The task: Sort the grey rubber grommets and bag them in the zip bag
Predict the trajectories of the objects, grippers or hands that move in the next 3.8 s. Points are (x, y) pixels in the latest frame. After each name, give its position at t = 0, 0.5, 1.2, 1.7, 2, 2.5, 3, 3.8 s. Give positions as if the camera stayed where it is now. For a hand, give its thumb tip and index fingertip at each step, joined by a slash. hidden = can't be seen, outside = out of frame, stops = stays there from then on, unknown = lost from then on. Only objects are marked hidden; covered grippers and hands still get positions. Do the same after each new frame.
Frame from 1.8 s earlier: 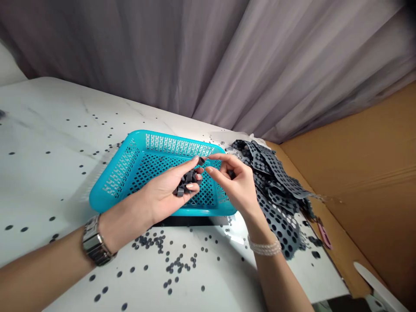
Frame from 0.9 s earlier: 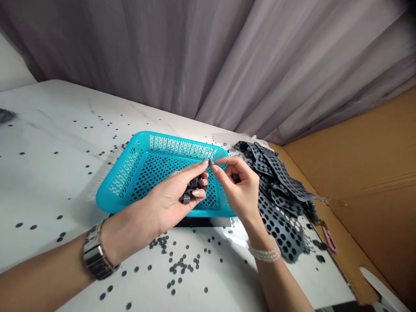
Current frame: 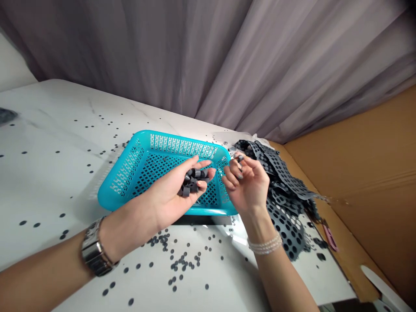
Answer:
handful of grey rubber grommets: (192, 181) (189, 176) (191, 179) (191, 179) (190, 178) (188, 173) (190, 177) (191, 181)
small bunch of grey rubber grommets: (239, 170) (238, 172) (237, 176) (236, 177) (236, 178) (235, 180) (237, 175) (232, 185)
left hand: (203, 159)/(208, 159) (202, 161)/(203, 151) (200, 165)/(204, 154) (201, 163)/(205, 155) (202, 162)/(207, 150) (194, 154)/(204, 153) (200, 155)/(206, 155) (209, 166)/(209, 163)
right hand: (242, 156)/(237, 162) (215, 164)/(208, 159) (217, 166)/(211, 164) (223, 162)/(217, 163) (236, 155)/(230, 160) (231, 157)/(223, 159) (218, 167)/(214, 163) (209, 175)/(206, 167)

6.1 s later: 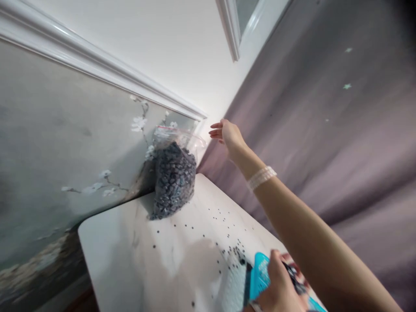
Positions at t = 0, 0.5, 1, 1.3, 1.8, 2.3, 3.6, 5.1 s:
handful of grey rubber grommets: hidden (288, 281) outside outside outside outside outside outside
right hand: (222, 123)/(214, 129) (343, 295)/(328, 283) outside outside outside outside outside outside

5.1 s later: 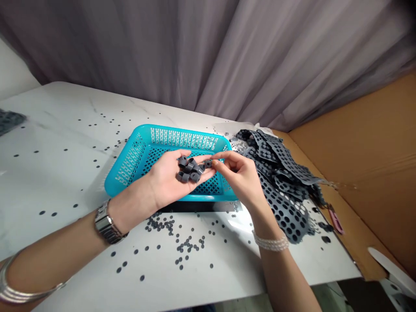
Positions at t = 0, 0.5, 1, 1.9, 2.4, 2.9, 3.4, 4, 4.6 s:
handful of grey rubber grommets: (190, 169) (191, 169) (189, 169) (184, 166) (192, 173) (194, 174) stops
small bunch of grey rubber grommets: hidden hidden hidden (224, 179) (233, 176) (237, 176) (241, 173) (231, 175) (236, 177)
left hand: (196, 152)/(212, 154) (195, 154)/(203, 151) (194, 154)/(210, 155) (184, 151)/(199, 147) (205, 157)/(207, 151) (206, 159)/(210, 152) (204, 156)/(209, 148) (207, 167)/(218, 154) (202, 158)/(211, 147)
right hand: (214, 161)/(212, 162) (215, 164)/(210, 162) (236, 147)/(237, 161) (195, 177)/(198, 171) (210, 166)/(209, 162) (214, 164)/(215, 160) (237, 152)/(233, 161) (208, 170)/(205, 157) (228, 156)/(227, 162)

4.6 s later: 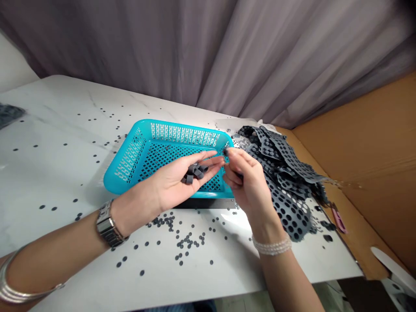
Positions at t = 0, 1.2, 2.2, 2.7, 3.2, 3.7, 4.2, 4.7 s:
small bunch of grey rubber grommets: (239, 174) (239, 168) (234, 175) (237, 178) (260, 164) (244, 172) (227, 182) (243, 175)
left hand: (203, 154)/(213, 143) (199, 150)/(214, 149) (199, 152)/(213, 148) (204, 154)/(217, 146) (199, 153)/(208, 147) (202, 148)/(209, 144) (200, 151)/(209, 143) (213, 155)/(217, 147)
right hand: (230, 152)/(229, 159) (217, 163)/(217, 159) (210, 170)/(207, 162) (212, 168)/(209, 164) (240, 152)/(239, 150) (246, 149)/(240, 150) (203, 175)/(202, 173) (220, 165)/(219, 162)

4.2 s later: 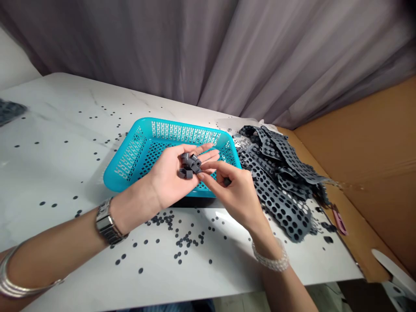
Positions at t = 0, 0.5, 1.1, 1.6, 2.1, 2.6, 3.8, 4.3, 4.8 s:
handful of grey rubber grommets: (189, 165) (192, 171) (194, 172) (191, 169) (191, 169) (194, 175) (195, 177) (194, 176) (187, 167)
small bunch of grey rubber grommets: (227, 181) (243, 174) (251, 171) (246, 176) (245, 177) (246, 176) (264, 166) (244, 172) (242, 173)
left hand: (200, 149)/(209, 142) (213, 153)/(217, 146) (211, 152)/(219, 145) (201, 152)/(206, 145) (202, 152)/(207, 143) (209, 156)/(212, 151) (213, 158)/(217, 151) (214, 152)/(216, 147) (197, 148)/(208, 146)
right hand: (203, 174)/(202, 172) (221, 164)/(219, 161) (228, 158)/(224, 154) (225, 165)/(221, 159) (223, 163)/(221, 158) (240, 153)/(231, 150) (244, 153)/(236, 148) (220, 164)/(217, 158) (241, 156)/(234, 160)

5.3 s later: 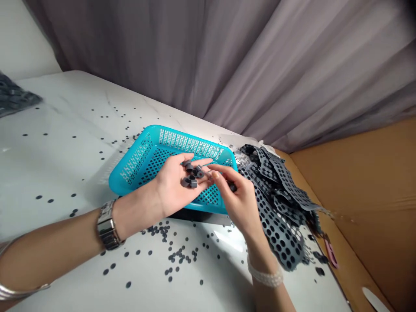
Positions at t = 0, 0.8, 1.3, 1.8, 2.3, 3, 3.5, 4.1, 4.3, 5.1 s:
handful of grey rubber grommets: (192, 177) (194, 175) (192, 181) (193, 182) (190, 173) (187, 171) (186, 175) (196, 179) (199, 181) (204, 177)
small bunch of grey rubber grommets: (233, 186) (240, 185) (234, 189) (232, 192) (237, 186) (236, 188) (248, 189) (224, 191) (232, 193) (250, 191)
right hand: (214, 173)/(209, 171) (236, 169)/(230, 173) (230, 166)/(226, 172) (213, 180)/(207, 177) (238, 166)/(230, 179) (215, 174)/(213, 177) (226, 177)/(224, 173) (204, 182)/(203, 188) (214, 181)/(204, 179) (238, 176)/(232, 174)

